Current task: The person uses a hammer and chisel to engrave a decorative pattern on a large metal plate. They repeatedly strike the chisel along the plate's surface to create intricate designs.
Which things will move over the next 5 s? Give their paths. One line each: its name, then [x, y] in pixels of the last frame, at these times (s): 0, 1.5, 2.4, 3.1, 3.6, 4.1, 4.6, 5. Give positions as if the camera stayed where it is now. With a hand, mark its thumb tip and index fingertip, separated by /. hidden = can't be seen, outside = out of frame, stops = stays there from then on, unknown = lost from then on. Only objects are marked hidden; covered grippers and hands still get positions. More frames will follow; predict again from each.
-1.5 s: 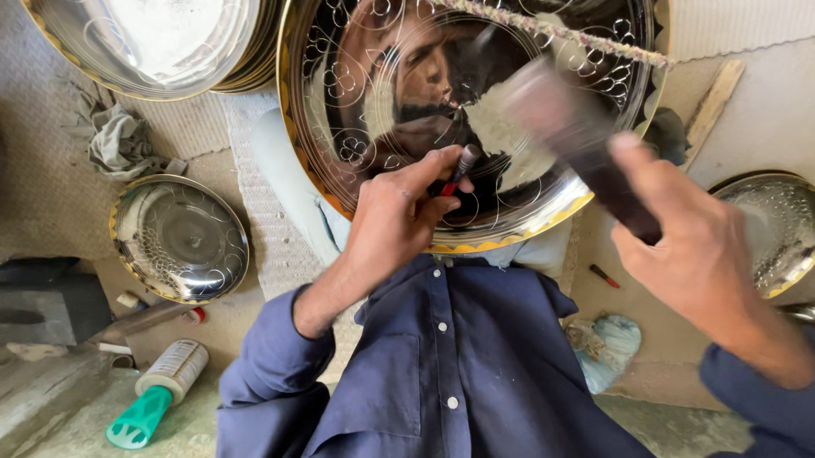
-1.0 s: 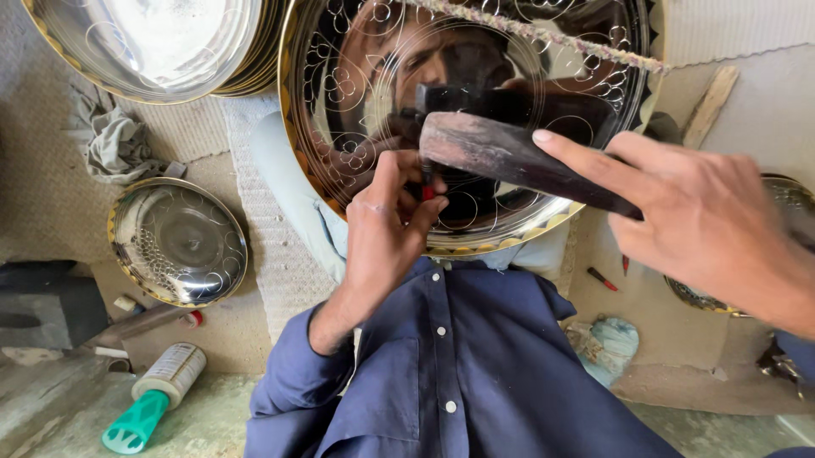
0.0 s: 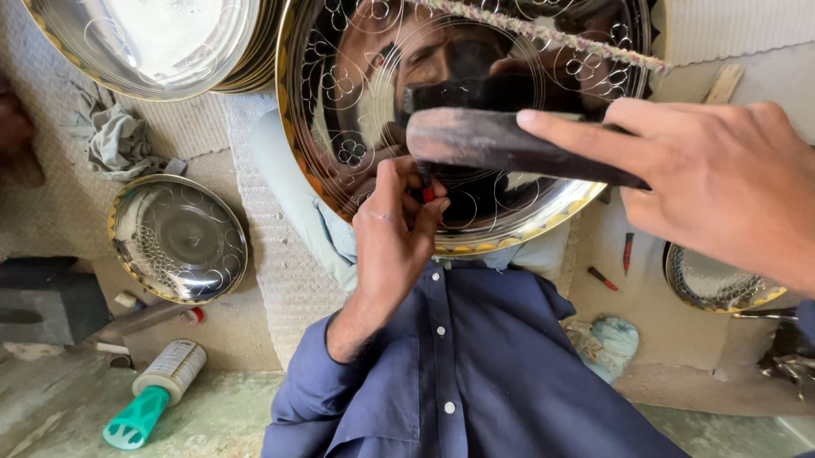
left hand: [440, 199]/[417, 163] [464, 211]/[477, 159] [453, 205]/[439, 146] [446, 202]/[403, 180] [446, 201]/[404, 188] [457, 204]/[435, 166] [488, 226]/[524, 176] [494, 225]/[546, 195]
right hand: [639, 181]/[548, 103] [643, 230]/[614, 138] [635, 209]/[643, 121] [637, 159]/[516, 96] [634, 151]/[516, 102] [652, 178]/[562, 96] [633, 245]/[642, 154] [596, 316]/[664, 232]

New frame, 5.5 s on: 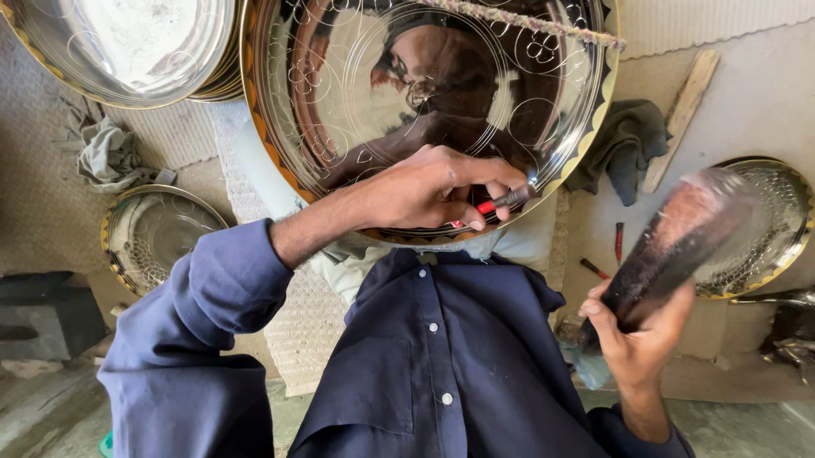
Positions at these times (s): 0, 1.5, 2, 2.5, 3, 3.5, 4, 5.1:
left hand: [477, 219]/[527, 183] [470, 226]/[535, 212] [477, 232]/[540, 221] [481, 223]/[536, 200] [453, 186]/[436, 137] [461, 187]/[447, 136] [482, 209]/[508, 162] [492, 205]/[521, 154]
right hand: [592, 294]/[675, 250] [589, 289]/[648, 274] [596, 283]/[657, 268] [594, 273]/[635, 246] [622, 209]/[646, 147] [630, 166]/[567, 77] [625, 230]/[618, 150] [646, 229]/[658, 148]

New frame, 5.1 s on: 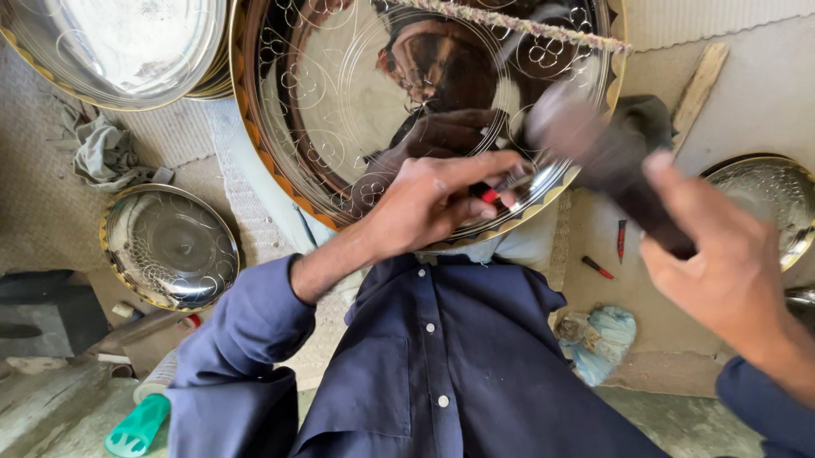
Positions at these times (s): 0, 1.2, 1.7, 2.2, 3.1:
left hand: [490, 210]/[519, 161] [490, 223]/[552, 207] [495, 228]/[544, 193] [470, 194]/[498, 151] [458, 182]/[433, 141]
right hand: [646, 234]/[658, 153] [612, 279]/[698, 256] [608, 267]/[664, 230] [610, 250]/[641, 193] [641, 164]/[565, 83]

